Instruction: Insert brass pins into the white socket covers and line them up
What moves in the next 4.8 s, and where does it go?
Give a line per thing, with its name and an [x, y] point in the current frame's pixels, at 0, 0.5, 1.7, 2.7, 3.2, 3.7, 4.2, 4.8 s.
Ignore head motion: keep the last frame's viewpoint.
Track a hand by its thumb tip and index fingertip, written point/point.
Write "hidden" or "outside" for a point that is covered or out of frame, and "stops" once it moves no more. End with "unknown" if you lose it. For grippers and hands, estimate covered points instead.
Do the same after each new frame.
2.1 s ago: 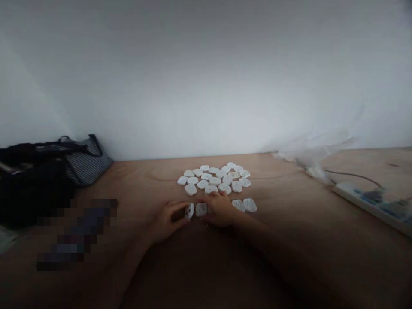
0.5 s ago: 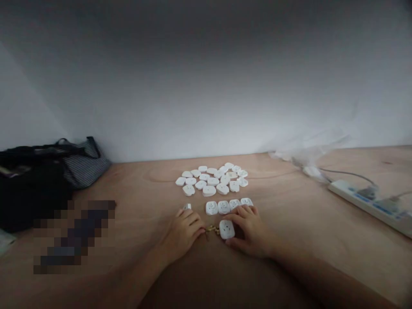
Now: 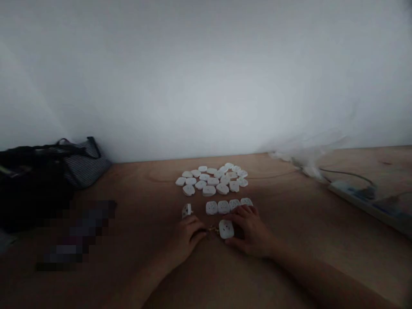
white socket cover: [226, 229] [223, 230] [222, 233] [225, 232] [225, 232] [225, 233] [224, 234] [222, 237]
brass pin: hidden [213, 227] [219, 233] [222, 232] [221, 232] [222, 233] [220, 234] hidden
left hand: [205, 231]/[208, 233] [208, 226]/[212, 227] [218, 235]/[222, 233] [206, 229]/[211, 234] [210, 225]/[213, 229] [213, 233]/[216, 228] [213, 227]/[216, 224] [219, 233]/[223, 230]
right hand: [229, 243]/[223, 221] [223, 246]/[220, 223] [219, 250]/[220, 226] [226, 248]/[222, 225] [226, 249]/[223, 225] [226, 248]/[223, 225] [224, 251]/[220, 225] [221, 255]/[218, 227]

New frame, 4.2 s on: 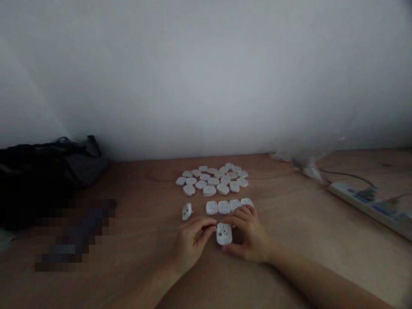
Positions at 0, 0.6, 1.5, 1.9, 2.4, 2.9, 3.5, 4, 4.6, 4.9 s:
brass pin: hidden hidden hidden hidden hidden [235, 227] [228, 233] [225, 235] hidden hidden
left hand: [213, 227]/[216, 224] [220, 233]/[224, 230] [225, 260]/[221, 220] [226, 253]/[224, 225] stops
right hand: [224, 251]/[221, 225] [222, 255]/[218, 227] [223, 254]/[222, 222] [224, 266]/[223, 217] [243, 230]/[241, 222] [240, 233]/[235, 227] [232, 231]/[231, 234] [231, 236]/[226, 240] [228, 244]/[219, 225] [224, 256]/[217, 222]

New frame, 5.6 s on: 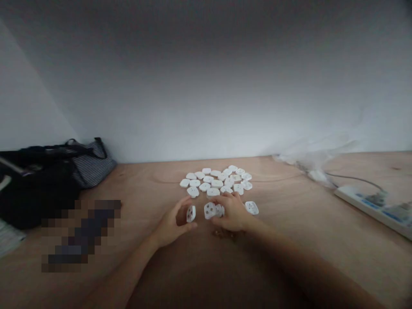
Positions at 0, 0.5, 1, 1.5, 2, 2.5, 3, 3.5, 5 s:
white socket cover: [210, 210] [202, 211] stops
white socket cover: [220, 210] [217, 212] [216, 213] [235, 225] [231, 233] [230, 235] [230, 234] [230, 236] [233, 233]
left hand: [195, 223]/[192, 197] [194, 221]/[194, 200] [210, 234]/[213, 235] [218, 235]/[225, 230] [216, 234]/[218, 238] [217, 232]/[221, 233] [219, 235]/[224, 231] [222, 238]/[228, 234] [214, 234]/[222, 229]
right hand: [213, 220]/[209, 204] [203, 220]/[200, 203] [217, 223]/[215, 206] [237, 236]/[234, 217] [233, 247]/[225, 224] [230, 252]/[226, 227] [229, 249]/[225, 225] [228, 253]/[225, 228] [231, 250]/[229, 224]

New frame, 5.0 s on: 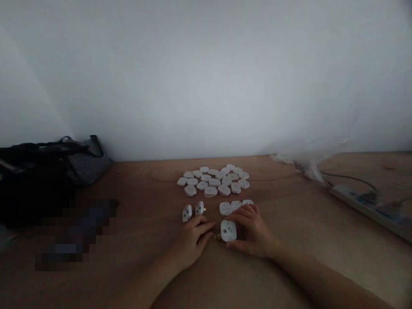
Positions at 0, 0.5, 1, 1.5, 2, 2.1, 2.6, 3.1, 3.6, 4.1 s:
white socket cover: [229, 230] [227, 232] [225, 238] [224, 240] [225, 236] [225, 237] [224, 239] [217, 233] [218, 237] [218, 236]
brass pin: [225, 230] [223, 233] [221, 238] [220, 240] hidden hidden hidden hidden hidden hidden
brass pin: hidden [215, 225] [221, 228] [222, 231] hidden hidden hidden hidden hidden hidden
left hand: [210, 232]/[218, 227] [210, 227]/[214, 227] [217, 233]/[222, 232] [219, 234]/[224, 231] [224, 252]/[222, 229] [222, 256]/[223, 235] [226, 263]/[223, 228] [220, 248]/[217, 223] [222, 254]/[220, 227] [222, 252]/[219, 227]
right hand: [227, 248]/[225, 222] [226, 251]/[223, 224] [224, 256]/[220, 228] [223, 259]/[219, 229] [226, 250]/[224, 219] [226, 251]/[225, 218] [224, 262]/[226, 214] [230, 242]/[230, 230] [234, 237]/[233, 237] [236, 230]/[235, 234]

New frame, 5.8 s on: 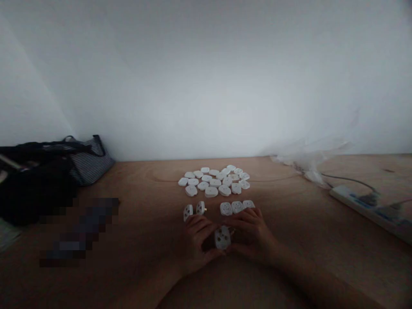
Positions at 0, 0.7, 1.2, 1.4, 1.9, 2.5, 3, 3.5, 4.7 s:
white socket cover: [223, 237] [224, 210] [211, 207] stops
white socket cover: [226, 209] [226, 209] [226, 209] [226, 209] [229, 212] [232, 230] [229, 235] [229, 235] [238, 224]
brass pin: hidden hidden hidden hidden hidden [221, 232] [223, 235] [224, 236] [234, 224]
left hand: [229, 255]/[223, 229] [217, 247]/[215, 230] [217, 248]/[221, 239] [217, 248]/[220, 238] [221, 242]/[221, 236] [215, 230]/[216, 235] [220, 235]/[220, 240] [223, 235]/[222, 238] [222, 239]/[227, 230]
right hand: [227, 251]/[222, 225] [226, 220]/[223, 206] [211, 216]/[210, 199] [219, 218]/[217, 200] [227, 223]/[228, 206] [232, 246]/[230, 225] [228, 249]/[227, 228] [226, 249]/[225, 229] [241, 235]/[235, 217]

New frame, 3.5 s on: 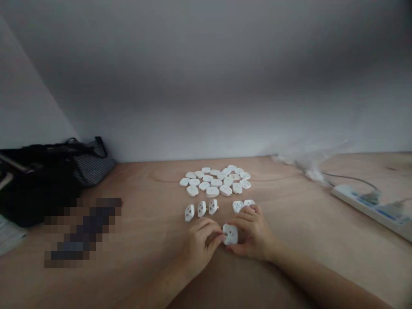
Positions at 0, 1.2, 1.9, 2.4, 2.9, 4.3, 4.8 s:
white socket cover: [230, 234] [239, 223] [232, 230] [228, 239] [229, 240] [227, 241] [225, 238]
brass pin: [225, 235] [235, 223] [228, 230] [224, 239] [224, 240] hidden hidden
left hand: [224, 234]/[223, 237] [224, 238]/[228, 229] [215, 228]/[217, 233] [220, 232]/[224, 230] [221, 236]/[227, 235] [223, 239]/[225, 230] [227, 252]/[227, 224]
right hand: [228, 248]/[226, 228] [242, 234]/[236, 216] [237, 243]/[230, 224] [233, 254]/[224, 231] [233, 255]/[223, 231] [230, 257]/[223, 232] [229, 254]/[225, 217]

